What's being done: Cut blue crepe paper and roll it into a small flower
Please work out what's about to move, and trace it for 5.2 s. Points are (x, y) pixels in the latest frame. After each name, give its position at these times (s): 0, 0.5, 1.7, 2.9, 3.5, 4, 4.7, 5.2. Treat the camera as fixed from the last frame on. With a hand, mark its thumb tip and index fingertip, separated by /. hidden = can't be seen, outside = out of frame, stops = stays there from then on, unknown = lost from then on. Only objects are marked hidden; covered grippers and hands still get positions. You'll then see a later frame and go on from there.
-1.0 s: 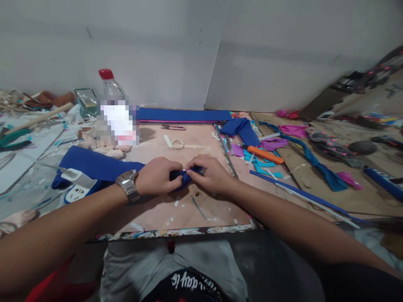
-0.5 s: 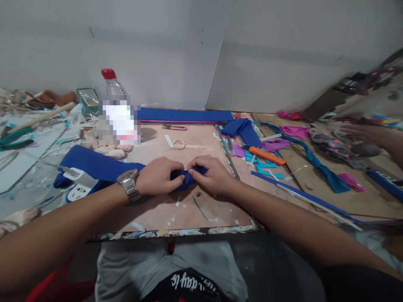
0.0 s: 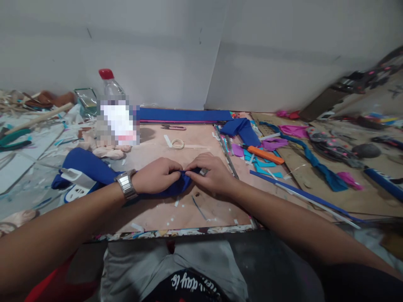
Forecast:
blue crepe paper strip: (110, 174) (109, 175) (114, 172) (111, 175) (112, 174) (118, 169) (122, 165) (124, 165)
left hand: (181, 174)/(181, 182) (185, 171)/(180, 181) (185, 172)/(182, 176) (178, 173)/(178, 180) (184, 171)/(181, 178) (184, 171)/(182, 174) (171, 167)/(174, 168) (174, 165)/(176, 167)
right hand: (186, 173)/(185, 173) (187, 173)/(184, 175) (191, 170)/(190, 171) (187, 173)/(184, 174) (187, 172)/(186, 173) (189, 169)/(188, 170) (192, 166)/(192, 168) (192, 166)/(193, 169)

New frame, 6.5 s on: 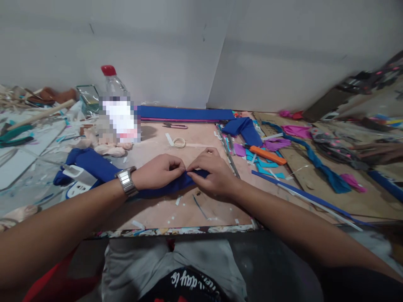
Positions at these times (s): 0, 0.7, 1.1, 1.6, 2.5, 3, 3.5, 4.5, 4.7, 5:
blue crepe paper strip: (113, 173) (124, 165) (126, 164) (124, 165) (123, 166) (118, 171) (115, 172) (120, 171) (126, 164) (131, 164)

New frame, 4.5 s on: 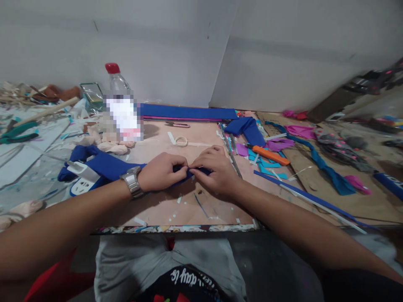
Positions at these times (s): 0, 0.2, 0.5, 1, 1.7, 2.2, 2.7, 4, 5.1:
blue crepe paper strip: (123, 169) (129, 162) (134, 162) (135, 163) (135, 163) (122, 169) (156, 191) (183, 177) (154, 194)
left hand: (187, 169)/(184, 175) (188, 170)/(182, 175) (189, 168)/(186, 170) (188, 170)/(186, 172) (178, 166)/(181, 168) (185, 171)/(186, 177) (188, 169)/(186, 176) (188, 168)/(187, 172) (181, 172)/(183, 178)

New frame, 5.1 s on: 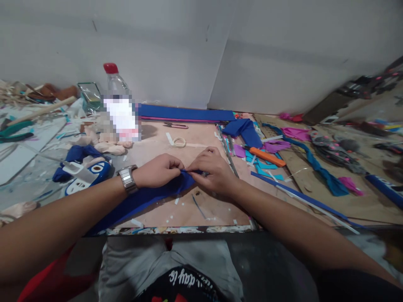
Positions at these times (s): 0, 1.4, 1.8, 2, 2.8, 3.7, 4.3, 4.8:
blue crepe paper strip: (151, 195) (152, 198) (151, 196) (154, 197) (162, 192) (162, 193) (162, 194) (179, 183)
left hand: (179, 172)/(181, 179) (189, 168)/(184, 179) (189, 169)/(184, 176) (187, 170)/(184, 176) (188, 171)/(181, 178) (187, 173)/(183, 182) (189, 170)/(182, 179) (187, 169)/(184, 173)

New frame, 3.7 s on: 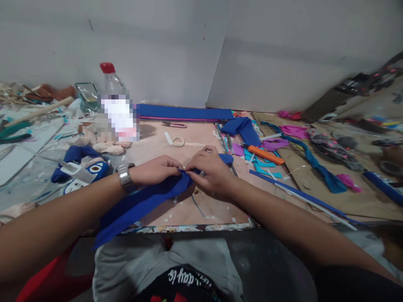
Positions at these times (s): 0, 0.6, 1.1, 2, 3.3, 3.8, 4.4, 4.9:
blue crepe paper strip: (161, 192) (161, 193) (178, 182) (181, 177) (165, 191) (165, 191) (173, 188) (181, 183)
left hand: (185, 172)/(181, 181) (187, 169)/(180, 178) (186, 168)/(183, 172) (184, 168)/(184, 172) (188, 169)/(183, 177) (187, 170)/(182, 178) (182, 171)/(181, 176) (185, 171)/(183, 173)

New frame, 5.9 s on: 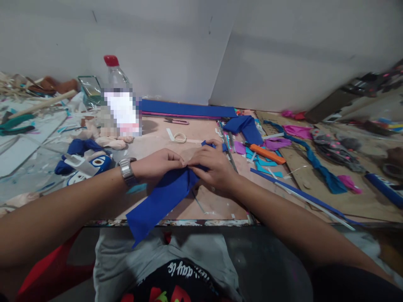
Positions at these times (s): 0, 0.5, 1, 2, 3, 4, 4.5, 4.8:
blue crepe paper strip: (171, 188) (172, 187) (174, 185) (176, 181) (176, 180) (185, 177) (183, 177) (178, 182)
left hand: (192, 166)/(186, 175) (185, 167)/(185, 171) (184, 166)/(183, 169) (188, 166)/(184, 172) (189, 164)/(184, 172) (185, 166)/(184, 168) stops

